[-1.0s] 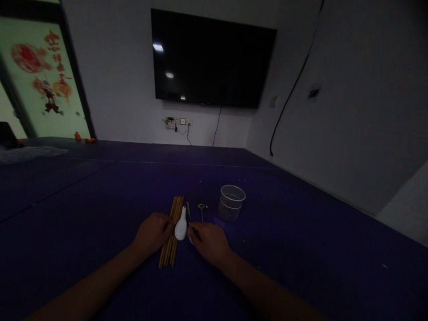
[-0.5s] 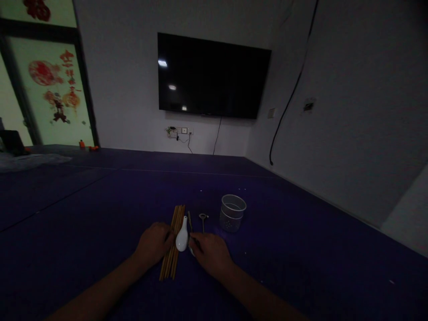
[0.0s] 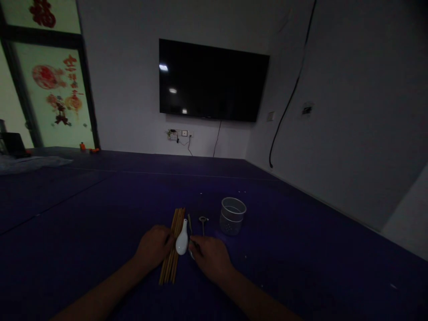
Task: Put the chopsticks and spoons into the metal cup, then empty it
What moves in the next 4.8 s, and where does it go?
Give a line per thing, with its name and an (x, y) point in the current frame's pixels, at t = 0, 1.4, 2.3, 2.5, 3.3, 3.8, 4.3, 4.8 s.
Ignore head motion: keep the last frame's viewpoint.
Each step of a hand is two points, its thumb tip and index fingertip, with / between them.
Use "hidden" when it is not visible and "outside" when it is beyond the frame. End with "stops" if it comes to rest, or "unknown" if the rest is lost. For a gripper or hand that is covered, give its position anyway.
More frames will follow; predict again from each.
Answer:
pair of wooden chopsticks: (169, 245) (169, 245) (168, 245) (168, 245) (162, 246) (185, 230) (211, 229) (262, 195)
left hand: (173, 235)/(169, 245) (171, 236)/(168, 245) (172, 236)/(167, 245) (171, 237)/(165, 246) (167, 238)/(162, 245) (182, 236)/(180, 242) (184, 246)/(182, 244) (175, 233)/(170, 244)
right hand: (191, 245)/(189, 244) (188, 251)/(185, 242) (191, 246)/(187, 241) (191, 246)/(188, 241) (192, 244)/(188, 240) (194, 235)/(189, 226) (206, 232)/(200, 235) (255, 195)/(252, 202)

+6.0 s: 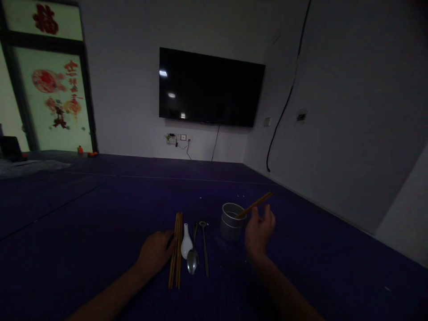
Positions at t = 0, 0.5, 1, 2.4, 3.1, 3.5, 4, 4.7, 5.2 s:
right hand: (257, 208)/(265, 202) (190, 257)/(183, 256) (188, 259)/(183, 250) stops

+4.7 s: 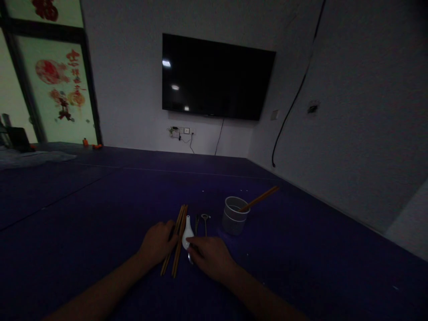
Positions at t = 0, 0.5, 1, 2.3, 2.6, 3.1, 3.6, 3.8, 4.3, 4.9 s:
pair of wooden chopsticks: (173, 239) (172, 240) (172, 239) (168, 236) (166, 237) (165, 238) (164, 239) (165, 238) (176, 231) (198, 231)
left hand: (176, 233)/(175, 231) (176, 233)/(175, 231) (176, 232)/(176, 230) (171, 233)/(171, 237) (170, 233)/(170, 236) (167, 233)/(171, 228) (167, 233)/(173, 220) (167, 233)/(174, 214) (178, 230)/(184, 209) (188, 248)/(197, 231)
right hand: (189, 251)/(185, 245) (189, 251)/(184, 244) (188, 250)/(185, 247) (188, 252)/(184, 242) (188, 250)/(183, 242) (189, 251)/(184, 243) (189, 250)/(184, 243) (189, 251)/(184, 243) (189, 248)/(184, 239) (195, 232)/(191, 241)

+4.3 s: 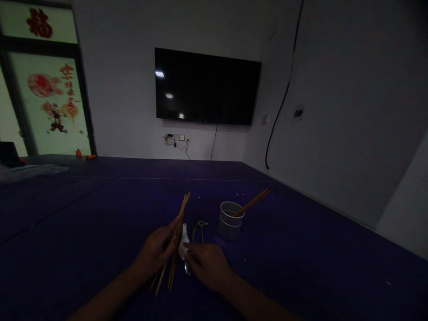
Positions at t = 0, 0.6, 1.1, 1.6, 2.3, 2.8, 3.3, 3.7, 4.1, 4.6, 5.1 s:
pair of wooden chopsticks: (173, 241) (194, 239) (276, 202) (242, 204) (246, 203) stops
left hand: (175, 239)/(180, 217) (185, 258)/(193, 239) (182, 243)/(186, 235) (179, 244)/(186, 241) (179, 246)/(186, 242) (180, 245)/(185, 247) (180, 246)/(186, 238) stops
right hand: (186, 257)/(181, 249) (191, 240)/(188, 250) (263, 198)/(255, 198) (237, 204)/(236, 211) (245, 201)/(261, 195) (233, 213)/(240, 200) (190, 255)/(184, 246) stops

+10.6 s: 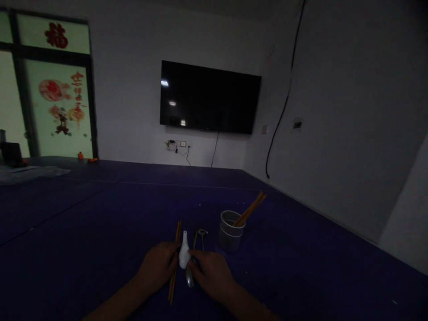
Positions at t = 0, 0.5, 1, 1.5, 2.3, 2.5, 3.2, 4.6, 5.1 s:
pair of wooden chopsticks: (175, 261) (175, 261) (169, 261) (165, 261) (161, 259) (161, 260) (160, 260) (190, 264) (246, 221)
left hand: (177, 257)/(184, 248) (177, 255)/(183, 248) (172, 256)/(176, 254) (171, 251)/(167, 257) (166, 249)/(162, 258) (166, 250)/(162, 258) (166, 251)/(161, 258) (194, 258)/(197, 274) (184, 249)/(184, 264)
right hand: (191, 265)/(186, 253) (191, 265)/(186, 253) (191, 266)/(186, 254) (190, 266)/(186, 254) (190, 265)/(186, 254) (191, 265)/(185, 254) (191, 265)/(185, 255) (191, 249)/(193, 268) (237, 222)/(229, 223)

